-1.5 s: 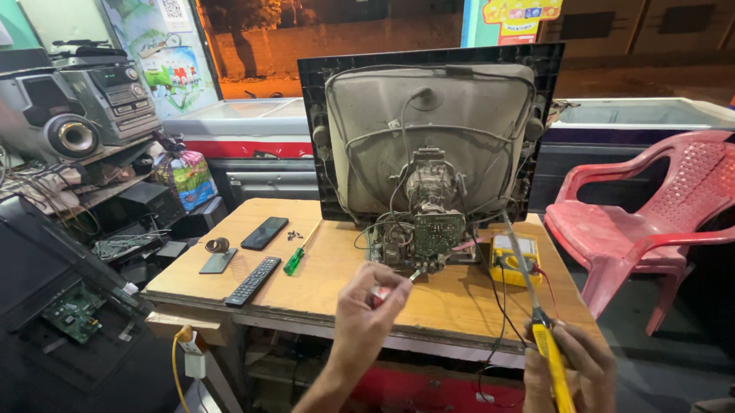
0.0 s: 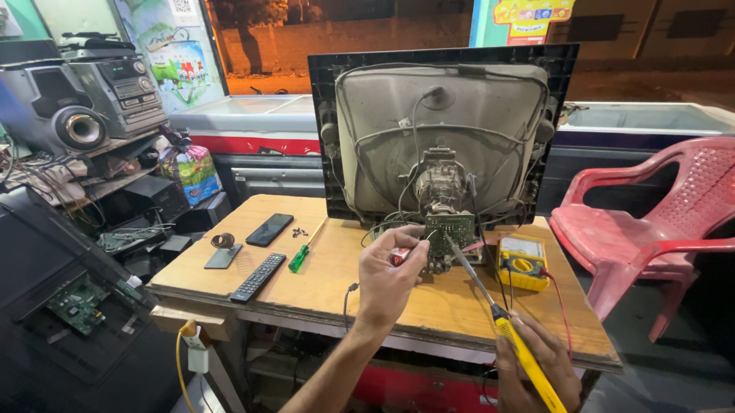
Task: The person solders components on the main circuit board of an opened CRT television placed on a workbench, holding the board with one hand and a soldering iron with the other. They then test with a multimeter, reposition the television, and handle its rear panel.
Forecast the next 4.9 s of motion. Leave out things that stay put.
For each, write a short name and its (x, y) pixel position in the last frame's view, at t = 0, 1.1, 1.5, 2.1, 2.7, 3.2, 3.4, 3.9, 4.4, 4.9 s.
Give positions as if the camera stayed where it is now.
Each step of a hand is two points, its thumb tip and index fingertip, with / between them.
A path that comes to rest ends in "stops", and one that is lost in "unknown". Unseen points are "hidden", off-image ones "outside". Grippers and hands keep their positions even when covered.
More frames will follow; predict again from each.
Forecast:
yellow soldering iron: (503, 324) (501, 317) (500, 316) (501, 317) (502, 317) (501, 316) (501, 318) (501, 318) (492, 320) (485, 322)
right hand: (503, 337)/(518, 321) (499, 332)/(514, 314) (500, 331)/(514, 314) (502, 331)/(516, 313) (500, 330)/(515, 314) (499, 331)/(515, 316) (500, 332)/(516, 315) (500, 331)/(516, 316) (489, 335)/(502, 323) (477, 336)/(484, 327)

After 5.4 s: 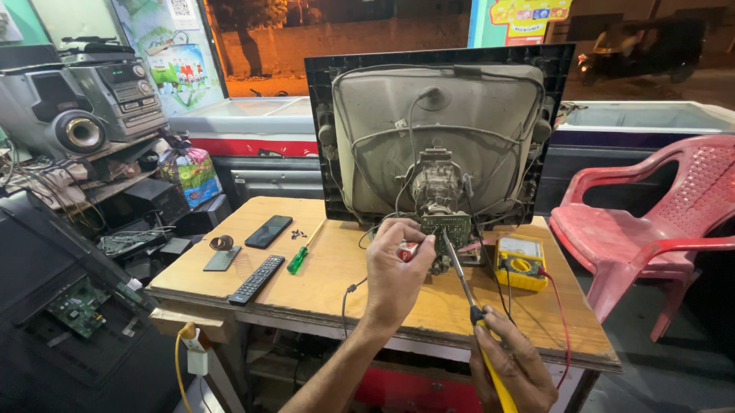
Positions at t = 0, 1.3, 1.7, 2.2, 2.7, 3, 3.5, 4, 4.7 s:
yellow soldering iron: (479, 322) (505, 320) stops
right hand: (473, 339)/(478, 329) (505, 333)/(520, 317) (505, 330)/(514, 311) stops

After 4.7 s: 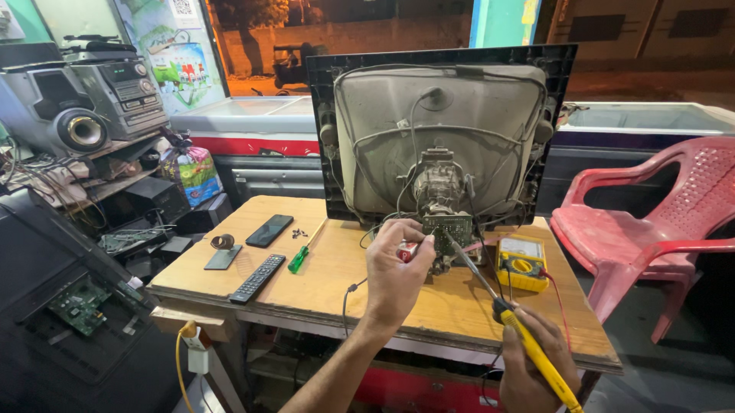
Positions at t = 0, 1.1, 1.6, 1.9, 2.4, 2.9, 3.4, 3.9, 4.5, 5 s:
yellow soldering iron: (506, 315) (507, 315) (507, 315) (506, 314) (521, 327) outside (589, 312) (530, 307) (527, 311) (519, 313)
red and white solder wire spool: (407, 252) (410, 249) (409, 251) (408, 252) (404, 257) (390, 253) (392, 248) (395, 249) (396, 254) (398, 258)
left hand: (432, 239)/(425, 246) (435, 237)/(427, 242) (433, 239)/(425, 245) (432, 239)/(426, 246) (428, 243)/(423, 249) (411, 242)/(404, 245) (417, 239)/(415, 242) (418, 238)/(418, 243) (420, 244)/(421, 245) (421, 248)/(422, 249)
right hand: (510, 328)/(520, 313) (511, 327)/(519, 311) (512, 326)/(519, 311) (512, 327)/(519, 312) (531, 336)/(538, 320) (705, 377)/(711, 370) (604, 332)/(612, 313) (545, 319)/(544, 308) (540, 322)/(539, 312) (531, 325)/(533, 313)

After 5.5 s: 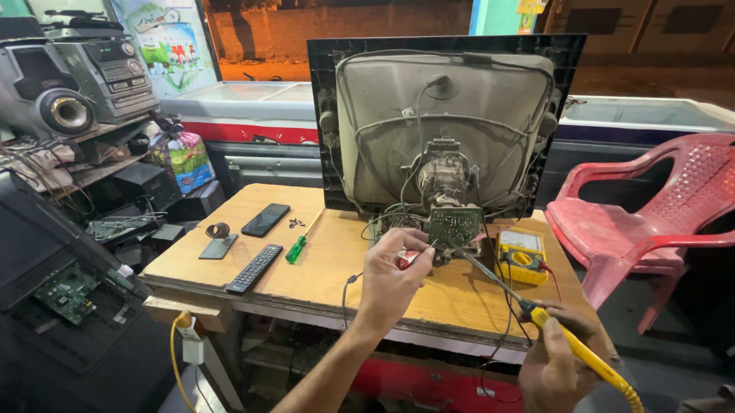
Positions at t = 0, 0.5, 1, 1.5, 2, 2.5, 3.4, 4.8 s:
yellow soldering iron: (539, 315) (529, 309) (531, 308) (530, 306) stops
right hand: (556, 325)/(554, 317) (544, 318)/(544, 309) (545, 317)/(545, 308) (547, 316)/(545, 302) (549, 315)/(546, 303) stops

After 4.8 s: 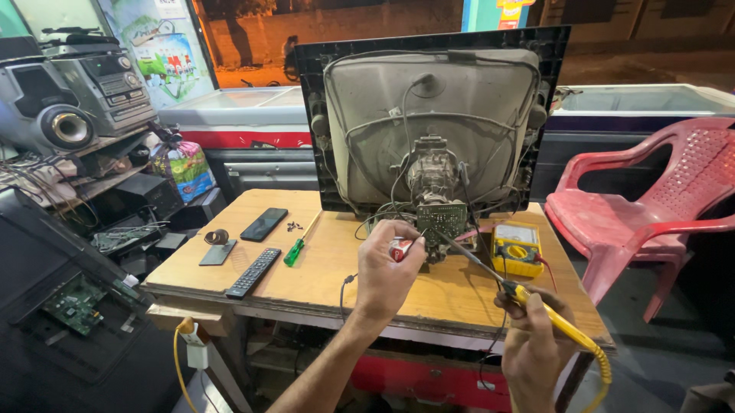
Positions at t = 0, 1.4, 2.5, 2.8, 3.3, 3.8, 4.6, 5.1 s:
yellow soldering iron: (520, 294) (521, 292) (523, 293) (529, 296) (527, 297) (536, 300) (549, 310) (525, 304)
red and white solder wire spool: (400, 249) (404, 249) (407, 246) (408, 247) (412, 246) (410, 252) (401, 280) (403, 263)
left hand: (421, 240)/(417, 240) (425, 240)/(421, 238) (427, 239)/(424, 236) (428, 240)/(425, 237) (432, 239)/(429, 235) (431, 245)/(427, 241) (421, 273)/(415, 272) (420, 254)/(417, 250)
right hand: (536, 301)/(534, 289) (536, 300)/(535, 288) (538, 300)/(537, 289) (546, 302)/(543, 291) (541, 304)/(538, 294) (552, 309)/(549, 297) (570, 314)/(564, 307) (539, 312)/(538, 302)

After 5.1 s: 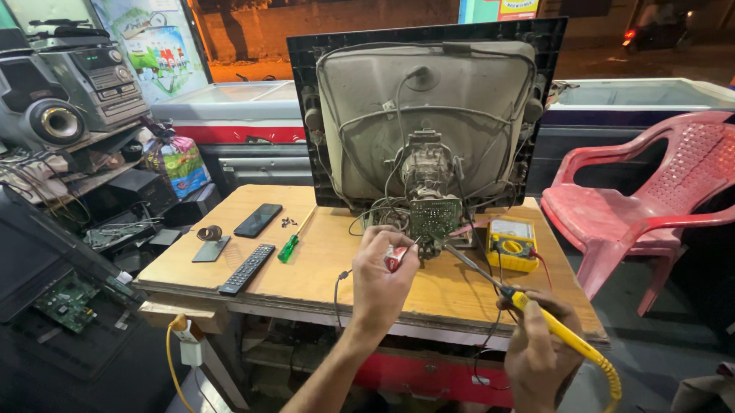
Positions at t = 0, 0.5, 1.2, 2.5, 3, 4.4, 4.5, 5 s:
yellow soldering iron: (519, 299) (513, 297) (516, 285) (518, 285) (516, 282) (534, 286) stops
red and white solder wire spool: (396, 258) (396, 254) (400, 253) (396, 239) (397, 239) (415, 244) stops
left hand: (413, 249)/(410, 246) (415, 245)/(412, 243) (417, 246)/(414, 242) (416, 234)/(411, 232) (416, 234)/(412, 231) (427, 238)/(423, 232) stops
right hand: (533, 308)/(532, 297) (528, 305)/(527, 292) (526, 295)/(539, 285) (526, 291)/(535, 283) (522, 288)/(531, 279) (543, 292)/(555, 283) stops

